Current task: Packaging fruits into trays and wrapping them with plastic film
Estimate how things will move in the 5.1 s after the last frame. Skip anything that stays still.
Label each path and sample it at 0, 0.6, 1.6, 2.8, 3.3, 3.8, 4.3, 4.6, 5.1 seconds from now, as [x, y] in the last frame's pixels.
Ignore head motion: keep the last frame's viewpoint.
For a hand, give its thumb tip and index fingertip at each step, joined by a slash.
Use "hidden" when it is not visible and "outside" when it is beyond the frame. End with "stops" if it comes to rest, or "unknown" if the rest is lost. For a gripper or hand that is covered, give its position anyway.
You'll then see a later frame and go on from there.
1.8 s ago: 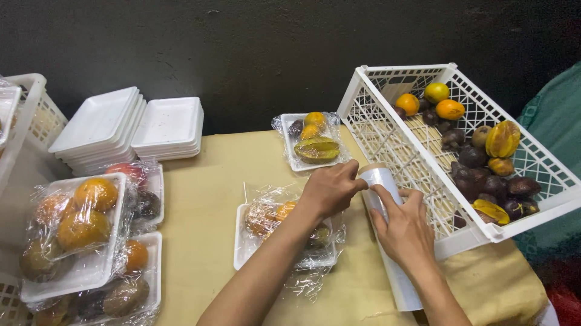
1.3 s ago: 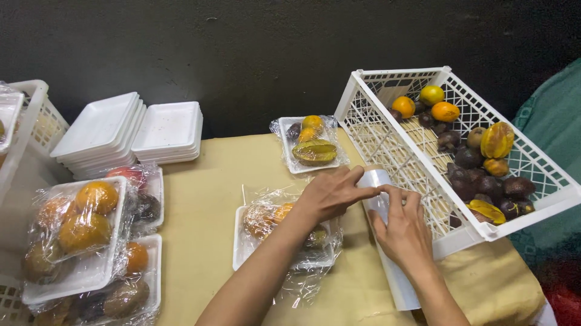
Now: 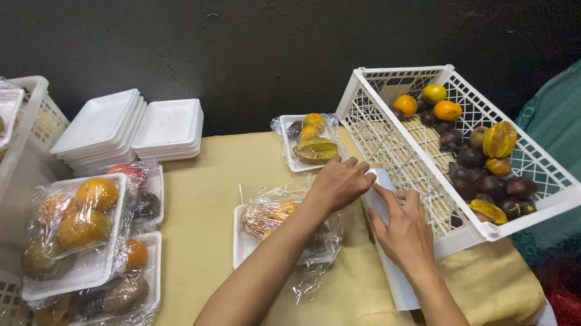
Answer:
left hand: [357, 180]/[364, 181] [318, 161]/[324, 154] [310, 175]/[316, 160] [322, 178]/[312, 186] [326, 197]/[323, 190] [321, 170]/[309, 172] [316, 168]/[311, 169] [307, 175]/[310, 159] [308, 178]/[310, 167]
right hand: [373, 214]/[377, 189] [376, 211]/[380, 187] [353, 222]/[348, 215] [347, 227]/[347, 237] [348, 231]/[347, 236] [347, 219]/[347, 223] [334, 217]/[338, 220] [325, 218]/[339, 203] [322, 215]/[326, 205]

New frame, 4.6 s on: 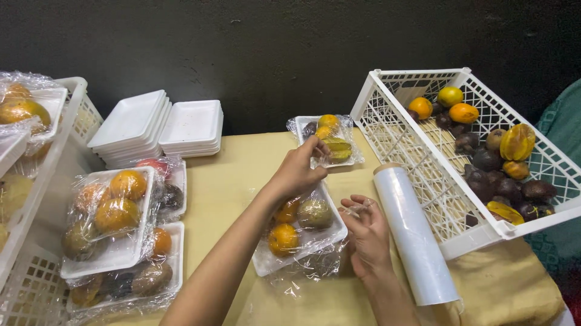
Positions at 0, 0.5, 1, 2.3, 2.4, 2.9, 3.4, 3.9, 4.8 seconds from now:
white foam tray of oranges and brown fruits in plastic film: [295, 228] [295, 229] [297, 230] [307, 241] [306, 241] [307, 241] [306, 241] [296, 242] [292, 195]
left hand: [322, 171]/[325, 156] [323, 173]/[326, 163] [326, 172]/[330, 158] [274, 199]/[269, 195] [283, 215]/[276, 214] [272, 212]/[289, 209] [270, 208]/[288, 210] [274, 180]/[289, 183] [263, 211]/[240, 185]
right hand: [339, 212]/[353, 198] [337, 209]/[340, 200] [315, 212]/[335, 184] [330, 202]/[335, 214] [329, 200]/[332, 212] [335, 204]/[334, 197] [333, 218]/[314, 212] [296, 255]/[285, 198] [322, 199]/[369, 169]

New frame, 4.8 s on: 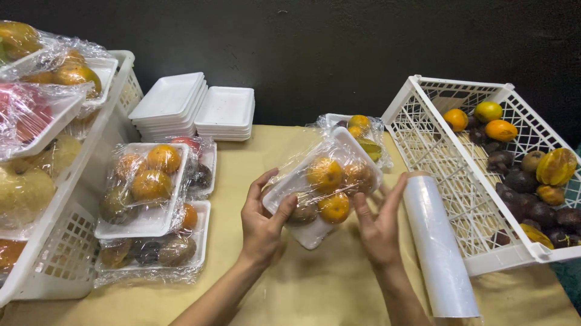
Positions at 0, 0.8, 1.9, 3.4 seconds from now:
white foam tray of oranges and brown fruits in plastic film: [322, 187] [326, 212] [322, 213] [309, 140]
left hand: [295, 198]/[274, 170] [308, 194]/[300, 193] [286, 188]/[302, 193] [306, 168]/[283, 141]
right hand: [356, 194]/[404, 171] [356, 184]/[357, 194] [355, 193]/[338, 197] [344, 155]/[342, 155]

